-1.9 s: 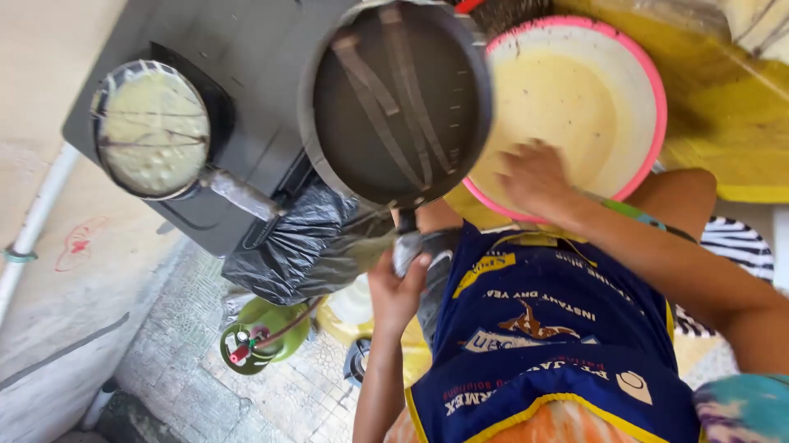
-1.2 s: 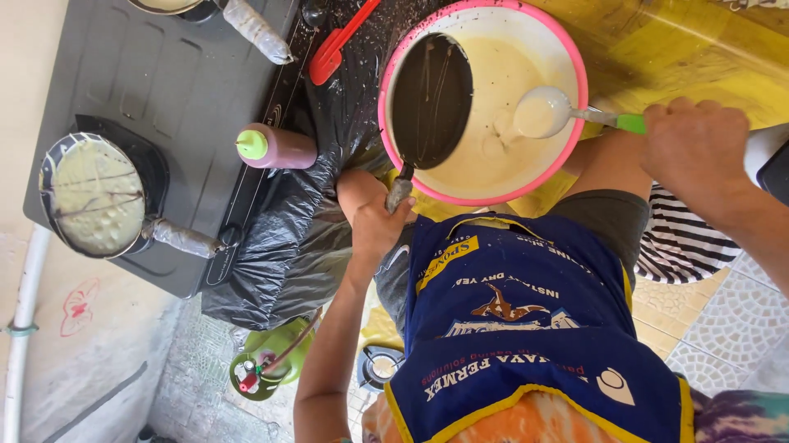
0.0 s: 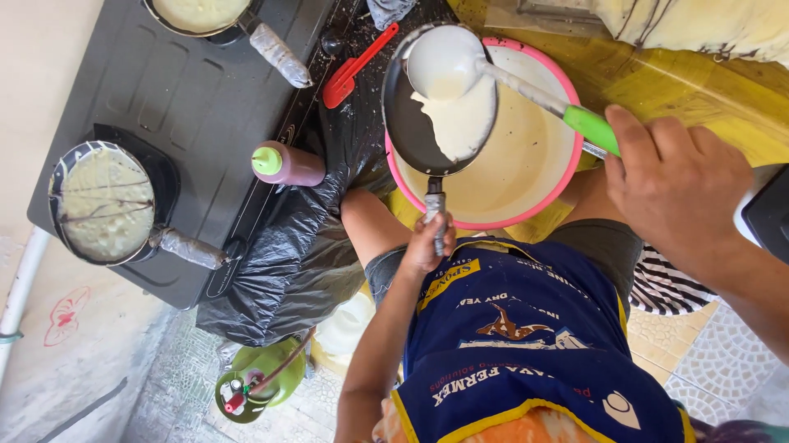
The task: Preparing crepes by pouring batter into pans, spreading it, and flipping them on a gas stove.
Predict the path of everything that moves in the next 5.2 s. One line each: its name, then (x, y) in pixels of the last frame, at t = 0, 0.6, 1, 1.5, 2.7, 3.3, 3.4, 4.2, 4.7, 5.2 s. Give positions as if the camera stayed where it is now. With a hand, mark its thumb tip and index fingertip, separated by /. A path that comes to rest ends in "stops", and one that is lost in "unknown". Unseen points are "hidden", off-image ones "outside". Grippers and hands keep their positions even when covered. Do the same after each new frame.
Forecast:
small black frying pan with wrapped handle: (439, 103) (492, 122) (517, 121) (545, 115) (493, 119) (447, 108) (445, 124) outside outside outside
small black frying pan with wrapped handle: (200, 10) (200, 10) (200, 10) (200, 10) (200, 10) (200, 10) (200, 10) outside outside outside
ladle with green handle: (524, 90) (544, 115) (566, 104) (581, 113) (540, 194) (552, 199) stops
left hand: (442, 218)/(446, 223) (452, 180)/(446, 203) (471, 223)/(457, 229) (489, 239)/(481, 240) (425, 204)/(403, 214) (438, 211)/(418, 218) (447, 216)/(438, 230) (258, 34)/(282, 50) (261, 76)/(330, 66) (398, 182)/(436, 196)
right hand: (619, 138)/(615, 112) (615, 170)/(625, 134) (628, 164)/(639, 130) (673, 180)/(667, 144) (563, 206)/(559, 206) (423, 117)/(408, 93) (346, 63)/(354, 39) (561, 20)/(517, 19) (697, 47)/(683, 35) outside

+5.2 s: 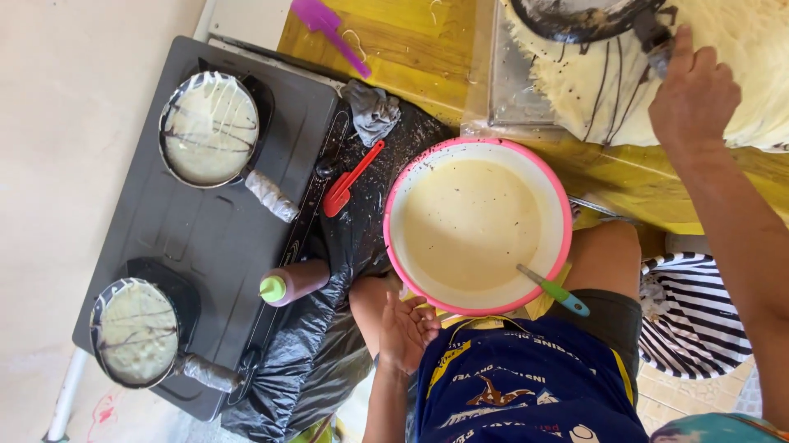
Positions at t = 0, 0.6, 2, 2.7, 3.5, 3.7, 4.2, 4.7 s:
small black frying pan with wrapped handle: (582, 10) (263, 211) (470, 278) (287, 262) (390, 255) (411, 253) (419, 228) (409, 225)
ladle with green handle: (546, 285) (546, 285) (546, 285) (546, 285) (537, 280) (533, 266) (550, 260) (482, 245)
chocolate squeeze bottle with green cap: (296, 282) hidden (553, 302) (431, 243) (297, 272) stops
left hand: (387, 293)/(425, 301) (443, 317)/(403, 283) (452, 359)/(444, 370) (351, 378)/(350, 388) (392, 361)/(393, 378) (405, 339)/(399, 360) (403, 311)/(382, 325) (391, 294)/(393, 312)
right hand: (675, 88)/(691, 27) (422, 270)/(391, 302) (513, 328)/(538, 289) (418, 272)/(422, 212) (563, 292)/(571, 292) (583, 275)/(577, 283) (615, 284)/(621, 255) (569, 278)/(553, 257)

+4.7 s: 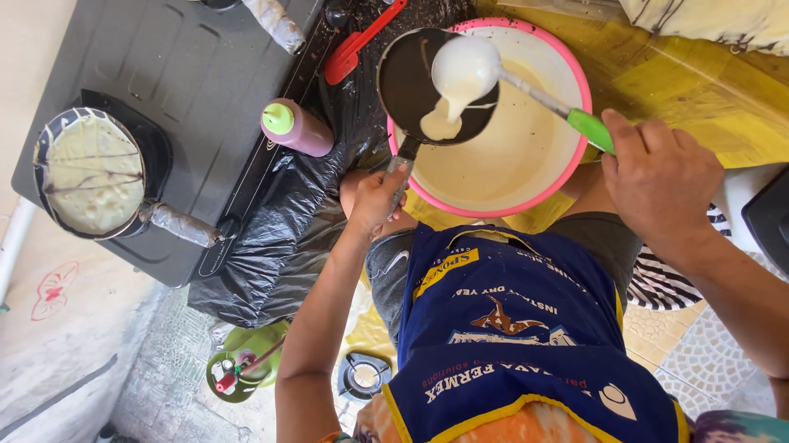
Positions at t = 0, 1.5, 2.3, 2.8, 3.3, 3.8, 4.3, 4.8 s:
small black frying pan with wrapped handle: (438, 87) (513, 110) (560, 78) (566, 90) (547, 77) (451, 95) (487, 104) (522, 90)
ladle with green handle: (533, 94) (555, 105) (626, 81) (659, 59) (684, 55) (562, 133) (600, 97) (629, 75)
left hand: (405, 166)/(403, 188) (462, 195)/(439, 223) (476, 219)/(467, 229) (470, 225)/(463, 232) (455, 218)/(449, 224) (417, 206)/(400, 227) (437, 204)/(424, 221) (454, 211)/(436, 225)
right hand: (617, 144)/(609, 115) (623, 154)/(626, 125) (727, 170)/(730, 125) (736, 156)/(758, 110) (737, 153)/(781, 118) (601, 175)/(598, 149) (639, 165)/(655, 135) (661, 152)/(688, 129)

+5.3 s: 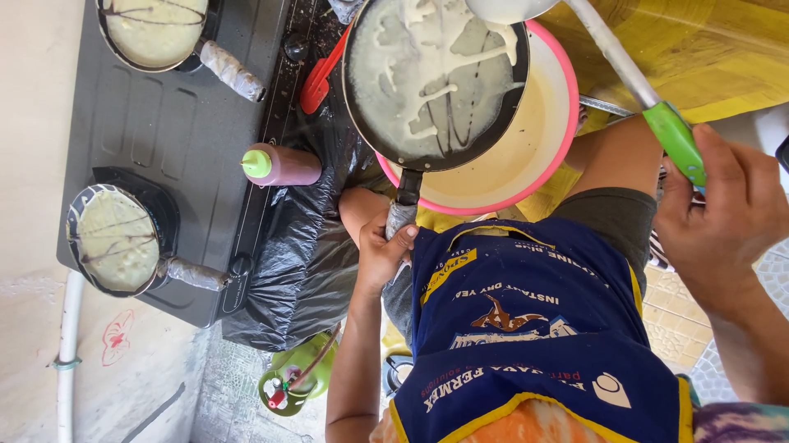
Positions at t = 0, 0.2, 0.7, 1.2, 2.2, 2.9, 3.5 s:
small black frying pan with wrapped handle: (435, 76) (424, 71) (397, 68) (267, 106) (110, 261) (124, 245) (124, 245)
small black frying pan with wrapped handle: (115, 241) (115, 241) (115, 241) (115, 241) (140, 144) outside hidden
ladle with green handle: (610, 55) (607, 68) (537, 151) (532, 179) stops
left hand: (417, 225)/(407, 235) (412, 223)/(414, 220) (427, 229)/(424, 221) (349, 271)/(340, 266) (189, 294)/(206, 299) (183, 300)/(223, 277) (311, 287)/(363, 274)
right hand: (671, 154)/(702, 128) (663, 165)/(706, 128) (584, 181)/(581, 151) (544, 195)/(550, 180) (257, 192)/(242, 196) (651, 24)/(653, 4) outside

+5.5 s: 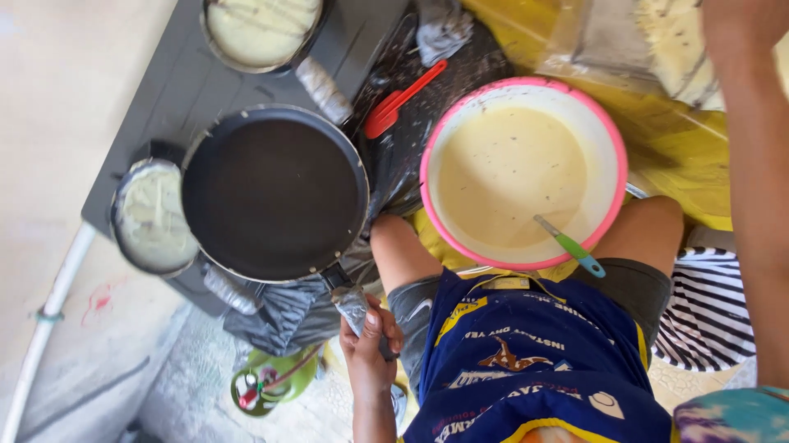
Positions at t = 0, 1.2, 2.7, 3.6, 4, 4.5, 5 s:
small black frying pan with wrapped handle: (275, 194) (511, 212) (459, 182) (464, 176) (483, 161) (465, 151) (467, 135)
ladle with green handle: (563, 240) (563, 240) (568, 233) (612, 192) (602, 205) (576, 156) (559, 179)
chocolate squeeze bottle with green cap: hidden (588, 227) (338, 176) stops
left hand: (372, 313)/(377, 306) (481, 298)/(469, 317) (442, 287)/(425, 299) (442, 267)/(429, 285) (448, 237)/(428, 260) (438, 225)/(439, 248) (472, 254)/(482, 264)

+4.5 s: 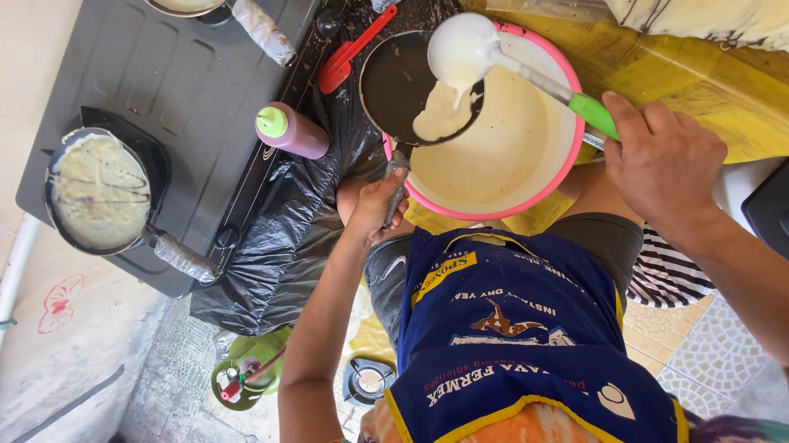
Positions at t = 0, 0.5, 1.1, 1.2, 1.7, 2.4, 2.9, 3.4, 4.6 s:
small black frying pan with wrapped handle: (422, 89) (422, 71) (493, 122) (500, 124) (533, 94) (476, 113) (504, 111) (524, 99) (503, 106)
ladle with green handle: (530, 76) (512, 89) (546, 110) (544, 118) (578, 90) (588, 96) (566, 97) (526, 98) (544, 194)
left hand: (402, 170)/(406, 196) (439, 197)/(450, 208) (457, 177)/(449, 205) (465, 190)/(451, 217) (483, 220)/(484, 234) (443, 200)/(432, 219) (454, 206)/(452, 227) (461, 208)/(463, 226) (435, 206)/(411, 218)
right hand: (610, 133)/(609, 97) (625, 146)/(610, 118) (618, 165)/(621, 127) (617, 170)/(615, 135) (658, 163)/(662, 122) (632, 154)/(644, 126) (605, 166)/(619, 134) (597, 167)/(592, 141) (558, 209)/(555, 203)

